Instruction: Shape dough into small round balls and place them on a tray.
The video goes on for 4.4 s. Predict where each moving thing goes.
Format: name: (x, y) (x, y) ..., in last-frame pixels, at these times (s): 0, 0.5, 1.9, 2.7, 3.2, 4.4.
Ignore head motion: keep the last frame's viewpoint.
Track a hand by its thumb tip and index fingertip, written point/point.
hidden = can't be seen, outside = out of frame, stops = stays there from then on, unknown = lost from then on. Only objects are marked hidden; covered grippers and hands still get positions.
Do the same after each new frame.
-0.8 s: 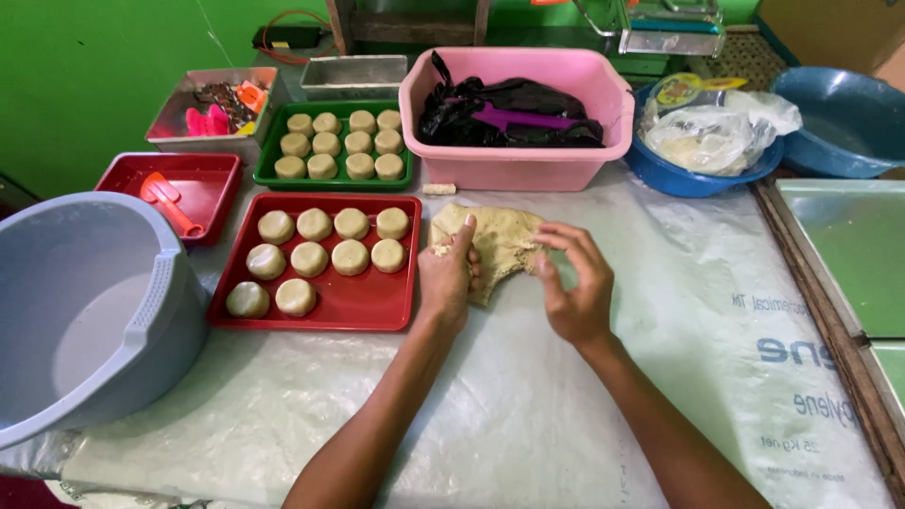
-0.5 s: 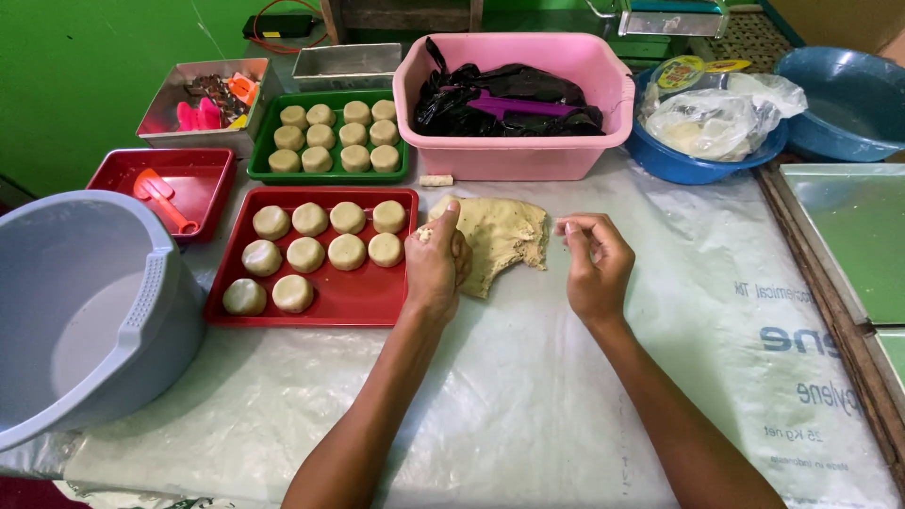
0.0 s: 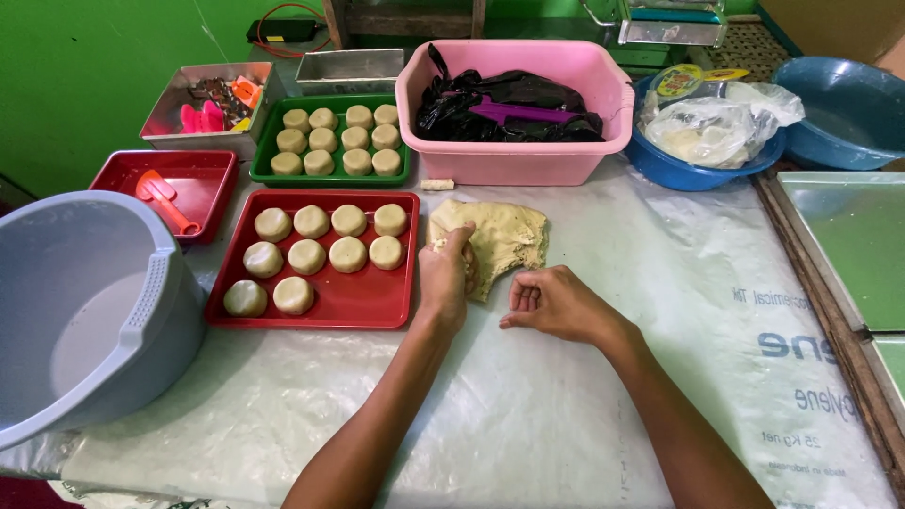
small piece of pale dough: (443, 252) (449, 257) (506, 272) (506, 272) (492, 259) (491, 267)
left hand: (468, 224)/(467, 260) (476, 231)/(475, 262) (509, 237)/(523, 254) (489, 227)/(530, 249) (522, 259)/(520, 234) (488, 223)/(513, 261)
right hand: (509, 328)/(516, 315) (506, 325)/(510, 309) (508, 259)/(516, 223) (502, 263)/(496, 248) (511, 279)/(528, 217) (510, 285)/(507, 242)

